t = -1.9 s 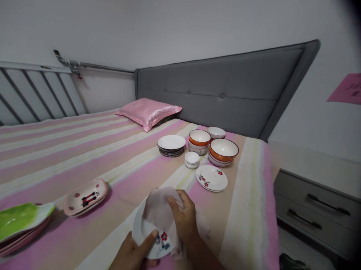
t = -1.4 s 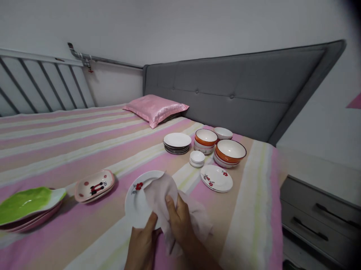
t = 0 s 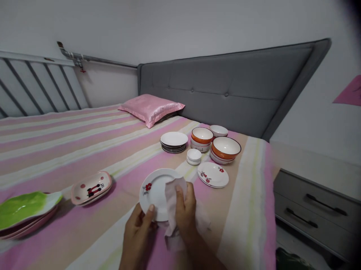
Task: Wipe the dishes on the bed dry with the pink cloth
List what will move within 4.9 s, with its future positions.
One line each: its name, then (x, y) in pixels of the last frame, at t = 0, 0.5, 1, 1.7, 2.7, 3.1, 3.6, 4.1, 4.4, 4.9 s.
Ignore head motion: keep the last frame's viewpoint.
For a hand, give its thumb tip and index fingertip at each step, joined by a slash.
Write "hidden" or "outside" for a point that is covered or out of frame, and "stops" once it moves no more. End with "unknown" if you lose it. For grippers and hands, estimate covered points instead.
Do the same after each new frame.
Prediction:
white plate with red flowers: (160, 195) (159, 226) (159, 203) (162, 203) (162, 213) (162, 217) (150, 199) (161, 207) (158, 213) (157, 213)
pink cloth: (178, 208) (182, 214) (180, 211) (183, 209) (183, 206) (182, 212) (183, 212) (181, 211) (178, 214) (177, 211)
left hand: (157, 205)/(154, 199) (165, 223)/(164, 221) (168, 208)/(165, 222) unknown
right hand: (179, 188)/(178, 186) (172, 197)/(170, 198) (178, 187)/(175, 190) (179, 191)/(177, 191) (177, 191)/(176, 186) (175, 192)/(175, 192) (168, 195)/(170, 184) (177, 188)/(172, 184) (173, 190)/(169, 188) (174, 188)/(172, 177)

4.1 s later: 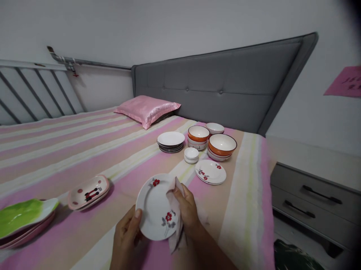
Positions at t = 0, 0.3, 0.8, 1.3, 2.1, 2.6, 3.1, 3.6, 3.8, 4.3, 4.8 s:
white plate with red flowers: (159, 207) (156, 213) (156, 213) (154, 212) (159, 196) (163, 215) (146, 211) (167, 216) (165, 215) (148, 210) (165, 219)
pink cloth: (179, 210) (176, 213) (175, 210) (176, 216) (180, 205) (181, 212) (182, 211) (180, 202) (180, 204) (182, 214) (181, 204)
left hand: (146, 209)/(147, 225) (155, 210)/(155, 214) (154, 208)/(153, 205) (152, 207)/(152, 203) (154, 206)/(155, 201) (158, 206)/(160, 216) (142, 214)/(151, 222) unknown
right hand: (174, 187)/(169, 183) (170, 190)/(167, 188) (171, 188)/(169, 177) (166, 188)/(166, 187) (176, 183)/(176, 182) (168, 189)/(169, 190) (166, 198)/(171, 193) (170, 188)/(169, 188) (167, 189)/(167, 189) (168, 197)/(169, 193) (167, 190)/(164, 192)

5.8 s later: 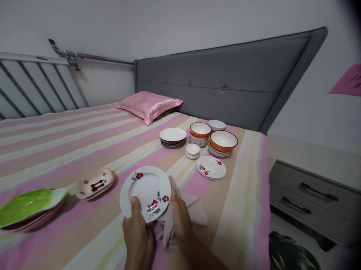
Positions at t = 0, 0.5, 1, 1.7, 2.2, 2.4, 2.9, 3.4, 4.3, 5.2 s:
white plate with red flowers: (146, 194) (166, 202) (165, 191) (160, 197) (163, 204) (164, 206) (162, 207) (160, 203) (154, 203) (155, 190)
pink cloth: (181, 210) (180, 218) (181, 222) (190, 200) (176, 196) (169, 198) (171, 195) (171, 196) (169, 200) (174, 204)
left hand: (138, 197)/(144, 196) (154, 209)/(157, 198) (142, 193)/(144, 183) (162, 200)/(154, 189) unknown

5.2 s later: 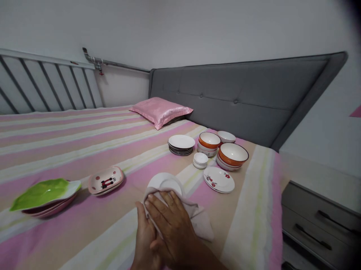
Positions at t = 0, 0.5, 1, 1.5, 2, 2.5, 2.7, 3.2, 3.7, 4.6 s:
white plate with red flowers: (166, 194) (167, 193) (159, 193) (153, 200) (152, 199) (149, 201) (176, 205) (207, 186) (222, 176) (220, 177)
pink cloth: (183, 211) (185, 205) (181, 207) (173, 212) (173, 209) (184, 208) (188, 212) stops
left hand: (145, 204)/(161, 196) (147, 202)/(162, 186) (146, 205)/(152, 192) (146, 202)/(151, 190) (137, 197)/(150, 186) (154, 198)/(153, 199) (180, 222)/(190, 206) (181, 214)/(179, 191) (178, 213)/(179, 197) (174, 212)/(174, 197)
right hand: (146, 247)/(146, 206) (153, 203)/(151, 181) (152, 224)/(141, 210) (167, 232)/(155, 226) (179, 219)/(167, 203) (192, 199)/(191, 184) (203, 187)/(192, 207) (221, 188)/(221, 195) (231, 181)/(229, 185) (230, 187)/(235, 201)

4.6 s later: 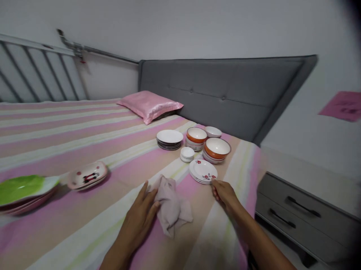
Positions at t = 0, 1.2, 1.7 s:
left hand: (156, 203)/(158, 189) (126, 193)/(122, 184) (113, 179)/(105, 176)
right hand: (211, 179)/(214, 191) (192, 236)/(190, 244) (195, 226)/(193, 232)

